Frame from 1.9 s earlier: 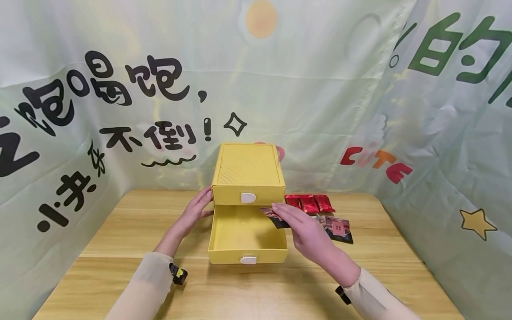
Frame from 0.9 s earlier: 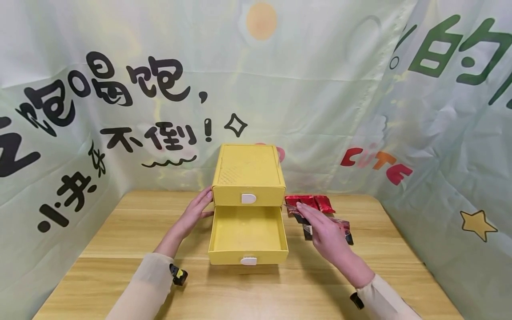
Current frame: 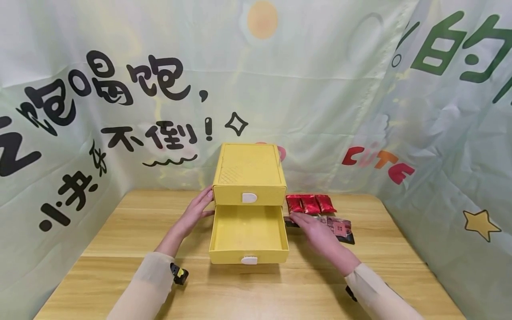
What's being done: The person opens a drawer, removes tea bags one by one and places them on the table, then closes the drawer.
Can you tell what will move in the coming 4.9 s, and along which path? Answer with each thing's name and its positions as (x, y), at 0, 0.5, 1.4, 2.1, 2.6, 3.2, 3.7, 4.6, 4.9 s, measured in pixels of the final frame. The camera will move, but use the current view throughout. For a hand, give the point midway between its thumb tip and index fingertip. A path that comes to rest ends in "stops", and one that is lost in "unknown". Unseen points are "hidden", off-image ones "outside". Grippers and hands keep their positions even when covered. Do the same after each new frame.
right hand: (305, 223) (298, 228) (289, 232) (294, 230) (297, 225) (297, 226) (274, 248) (252, 264) (251, 262)

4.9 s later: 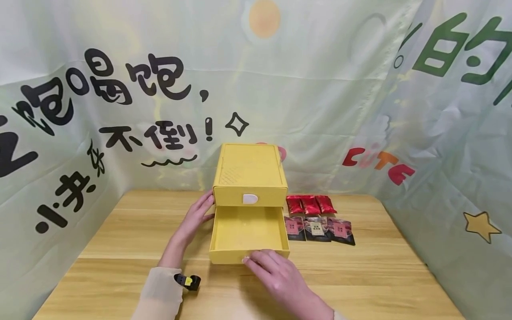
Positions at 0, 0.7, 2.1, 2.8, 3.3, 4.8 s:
yellow drawer with white handle: (249, 238) (250, 228) (248, 219) (248, 214) stops
right hand: (253, 264) (253, 243) (253, 220) (254, 218) (252, 224) (254, 238)

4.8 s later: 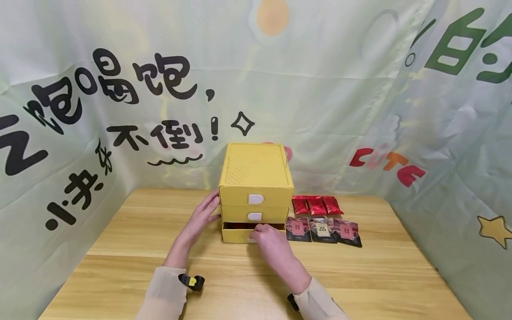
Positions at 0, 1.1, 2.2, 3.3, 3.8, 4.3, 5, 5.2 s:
yellow drawer with white handle: (254, 233) (253, 247) (253, 254) stops
right hand: (259, 239) (258, 264) (256, 280) (262, 253) (258, 258) (257, 259) (259, 250) (260, 246)

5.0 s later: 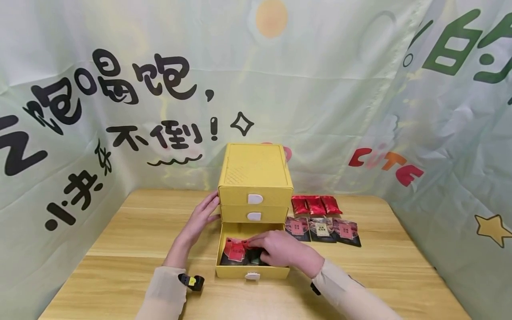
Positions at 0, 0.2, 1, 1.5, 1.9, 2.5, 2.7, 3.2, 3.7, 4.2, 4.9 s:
red and black tea bag: (257, 246) (258, 244) (266, 240) (286, 242) (307, 245) (335, 249) (341, 251) (347, 256) (349, 259) (351, 262) (354, 261)
right hand: (259, 250) (260, 245) (275, 243) (296, 246) (315, 246) (342, 253) (348, 254) (357, 258) (354, 265) (355, 269) (344, 250)

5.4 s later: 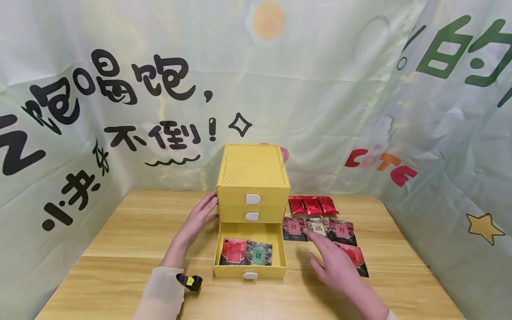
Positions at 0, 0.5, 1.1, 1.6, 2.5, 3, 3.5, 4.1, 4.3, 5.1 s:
green and black tea bag: (259, 253) (259, 253) (259, 253) (259, 253) (258, 253) (256, 251) (256, 245) (257, 242) (258, 241) (263, 235)
right hand: (311, 243) (286, 244) (267, 249) (259, 258) (259, 256) (256, 254) (258, 248) (260, 243) (261, 242) (271, 239)

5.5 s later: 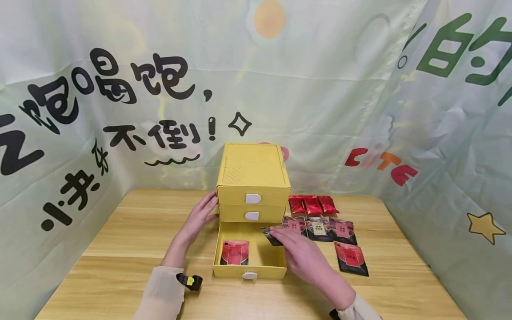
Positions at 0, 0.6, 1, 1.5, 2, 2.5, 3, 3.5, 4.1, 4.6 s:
green and black tea bag: (274, 236) (293, 239) (303, 243) (311, 248) (317, 251) (319, 253) (321, 255) (321, 256) (320, 257) hidden
right hand: (283, 241) (301, 243) (308, 246) (318, 251) (325, 254) (326, 259) (326, 262) (326, 265) (319, 254) (295, 245)

